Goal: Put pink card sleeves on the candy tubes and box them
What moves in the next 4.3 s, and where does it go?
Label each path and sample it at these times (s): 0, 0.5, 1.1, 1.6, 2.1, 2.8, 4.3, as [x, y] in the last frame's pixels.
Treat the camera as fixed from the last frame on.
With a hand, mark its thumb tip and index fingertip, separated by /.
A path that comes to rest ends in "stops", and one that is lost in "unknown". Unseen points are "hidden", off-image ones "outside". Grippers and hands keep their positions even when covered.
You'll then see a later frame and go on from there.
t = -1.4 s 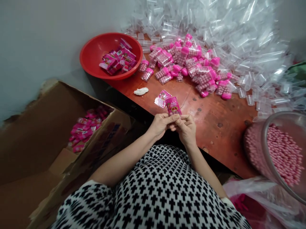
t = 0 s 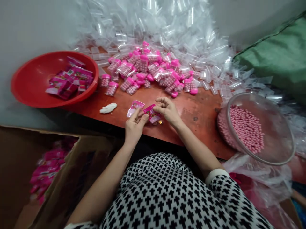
pink-capped candy tube: [191, 88] [191, 88] [189, 100] [160, 129] [151, 131] [170, 119] [151, 131]
pink printed sleeve: [150, 111] [157, 110] [149, 115] [139, 120] [140, 119] [135, 122] [137, 122]
left hand: [150, 116]/[147, 111] [159, 112]/[158, 116] [152, 116]/[150, 119] [142, 117]/[140, 124] [142, 117]/[143, 122] [135, 118]/[136, 123] [137, 118]/[138, 121]
right hand: [152, 108]/[156, 102] [156, 104]/[158, 103] [188, 100]/[188, 98] [160, 125]/[160, 130] [149, 133]/[150, 133] [162, 127]/[162, 111] [152, 134]/[153, 132]

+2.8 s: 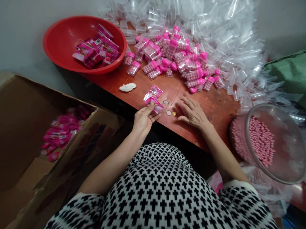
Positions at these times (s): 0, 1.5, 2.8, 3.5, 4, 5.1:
pink-capped candy tube: [185, 112] [168, 118] [166, 117] [180, 113] hidden [177, 121]
pink printed sleeve: [155, 106] [156, 106] [163, 102] [165, 106] [179, 112] [161, 108]
left hand: [155, 102]/[154, 107] [156, 102]/[156, 106] [170, 109]/[170, 111] [169, 109]/[168, 113] [174, 130]/[177, 132] [158, 106]/[159, 108]
right hand: [176, 118]/[178, 103] [170, 121]/[168, 120] [166, 121]/[165, 122] [180, 113]/[182, 113] [179, 98]/[180, 106] [176, 122]/[176, 127]

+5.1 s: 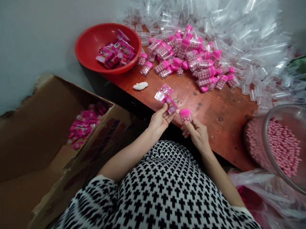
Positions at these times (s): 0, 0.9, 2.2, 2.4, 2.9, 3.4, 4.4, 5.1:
pink-capped candy tube: [185, 118] [180, 115] [171, 112] [87, 96] hidden hidden hidden hidden
pink printed sleeve: [170, 105] [177, 102] [169, 107] [86, 96] hidden hidden hidden hidden
pink-capped candy tube: [232, 81] [232, 81] [232, 81] [232, 81] [232, 81] [232, 81] [226, 89] [182, 113]
pink printed sleeve: hidden hidden hidden [164, 93] [165, 91] [175, 96] [172, 97] [179, 95]
left hand: [167, 104]/[169, 105] [184, 109]/[180, 114] [174, 115]/[173, 120] [101, 96]/[121, 93] [164, 94]/[166, 92] [173, 98]/[171, 96] [169, 95]/[169, 97] [183, 96]/[179, 104]
right hand: [185, 119]/[184, 124] [179, 120]/[178, 123] [176, 117]/[179, 116] [177, 114]/[178, 117] [179, 110]/[180, 115] [176, 94]/[179, 89] [222, 92]/[220, 96] [181, 114]/[181, 115]

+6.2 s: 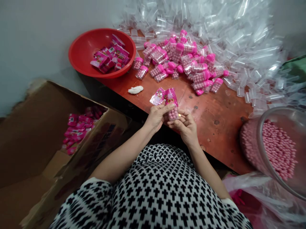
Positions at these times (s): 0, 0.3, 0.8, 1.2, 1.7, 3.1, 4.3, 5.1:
pink-capped candy tube: [173, 112] [170, 114] [162, 112] [163, 113] [166, 114] hidden hidden hidden
pink printed sleeve: [171, 98] [171, 99] [160, 98] [160, 100] [164, 105] hidden hidden hidden
pink-capped candy tube: [223, 73] [223, 73] [223, 73] [223, 73] [223, 73] [223, 73] [224, 77] [167, 117]
pink printed sleeve: hidden hidden hidden hidden [153, 98] [167, 96] [156, 100] [161, 102]
left hand: [178, 106]/[175, 111] [175, 110]/[172, 113] [166, 103]/[166, 110] [169, 107]/[168, 113] [174, 114]/[171, 118] [165, 102]/[167, 98] [157, 98]/[157, 101] [166, 102]/[165, 111]
right hand: [174, 120]/[178, 112] [168, 121]/[175, 115] [165, 120]/[170, 117] [167, 121]/[172, 119] [169, 123]/[174, 122] [170, 97]/[175, 93] [226, 76]/[216, 85] [167, 118]/[168, 116]

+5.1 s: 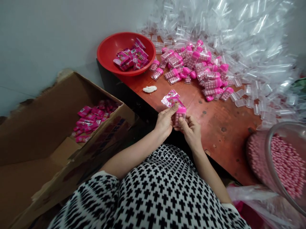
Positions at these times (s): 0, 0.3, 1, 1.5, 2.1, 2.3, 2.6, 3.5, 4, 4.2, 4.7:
pink-capped candy tube: [180, 116] [180, 116] [182, 115] [179, 115] [178, 114] [175, 114] [170, 112] hidden hidden hidden hidden
pink printed sleeve: [175, 102] [178, 101] [181, 101] [179, 104] [176, 103] [173, 104] [168, 107] hidden hidden hidden hidden
pink printed sleeve: hidden hidden hidden hidden hidden hidden hidden [171, 97] [174, 94] [178, 96] [173, 97]
flat stack of pink sleeves: [170, 98] [170, 98] [170, 98] [170, 98] [170, 98] [170, 98] [170, 98] [170, 98] [171, 97] [169, 96] [159, 98]
left hand: [181, 103]/[178, 111] [185, 107]/[178, 114] [186, 110]/[182, 116] [185, 113]/[180, 118] [180, 109]/[178, 114] [176, 110]/[175, 113] [173, 113]/[171, 116] [164, 97]/[163, 90] [171, 99]/[172, 96] [172, 102]/[175, 98] [158, 99]/[159, 101]
right hand: [179, 118]/[179, 116] [179, 119]/[180, 116] [182, 116]/[185, 115] [179, 118]/[184, 117] [180, 117]/[183, 116] [179, 120]/[181, 117] [174, 116]/[177, 117] [179, 116]/[179, 119] [181, 108]/[183, 107] [176, 99]/[181, 95] [168, 97]/[173, 89]

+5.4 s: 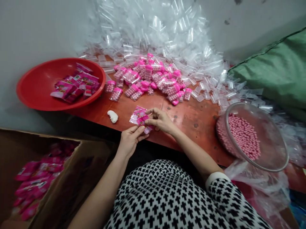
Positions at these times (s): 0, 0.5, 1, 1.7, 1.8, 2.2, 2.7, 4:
pink-capped candy tube: [187, 94] [188, 94] [177, 116] [154, 132] [154, 130] [156, 131] [156, 130] [138, 135]
pink printed sleeve: [144, 123] [149, 123] [144, 120] [145, 118] [147, 117] [151, 116] [150, 117] [134, 131]
left hand: [146, 127]/[145, 127] [149, 125]/[147, 127] [142, 120]/[143, 122] [149, 121]/[148, 126] [152, 123]/[150, 127] [156, 124]/[155, 129] [158, 124]/[157, 130] [143, 140]/[143, 145]
right hand: [144, 122]/[146, 114] [187, 92]/[190, 92] [179, 114]/[177, 116] [156, 133]/[155, 133] [157, 132]/[156, 132] [159, 130]/[158, 131] [158, 130]/[160, 128] [141, 142]/[147, 132]

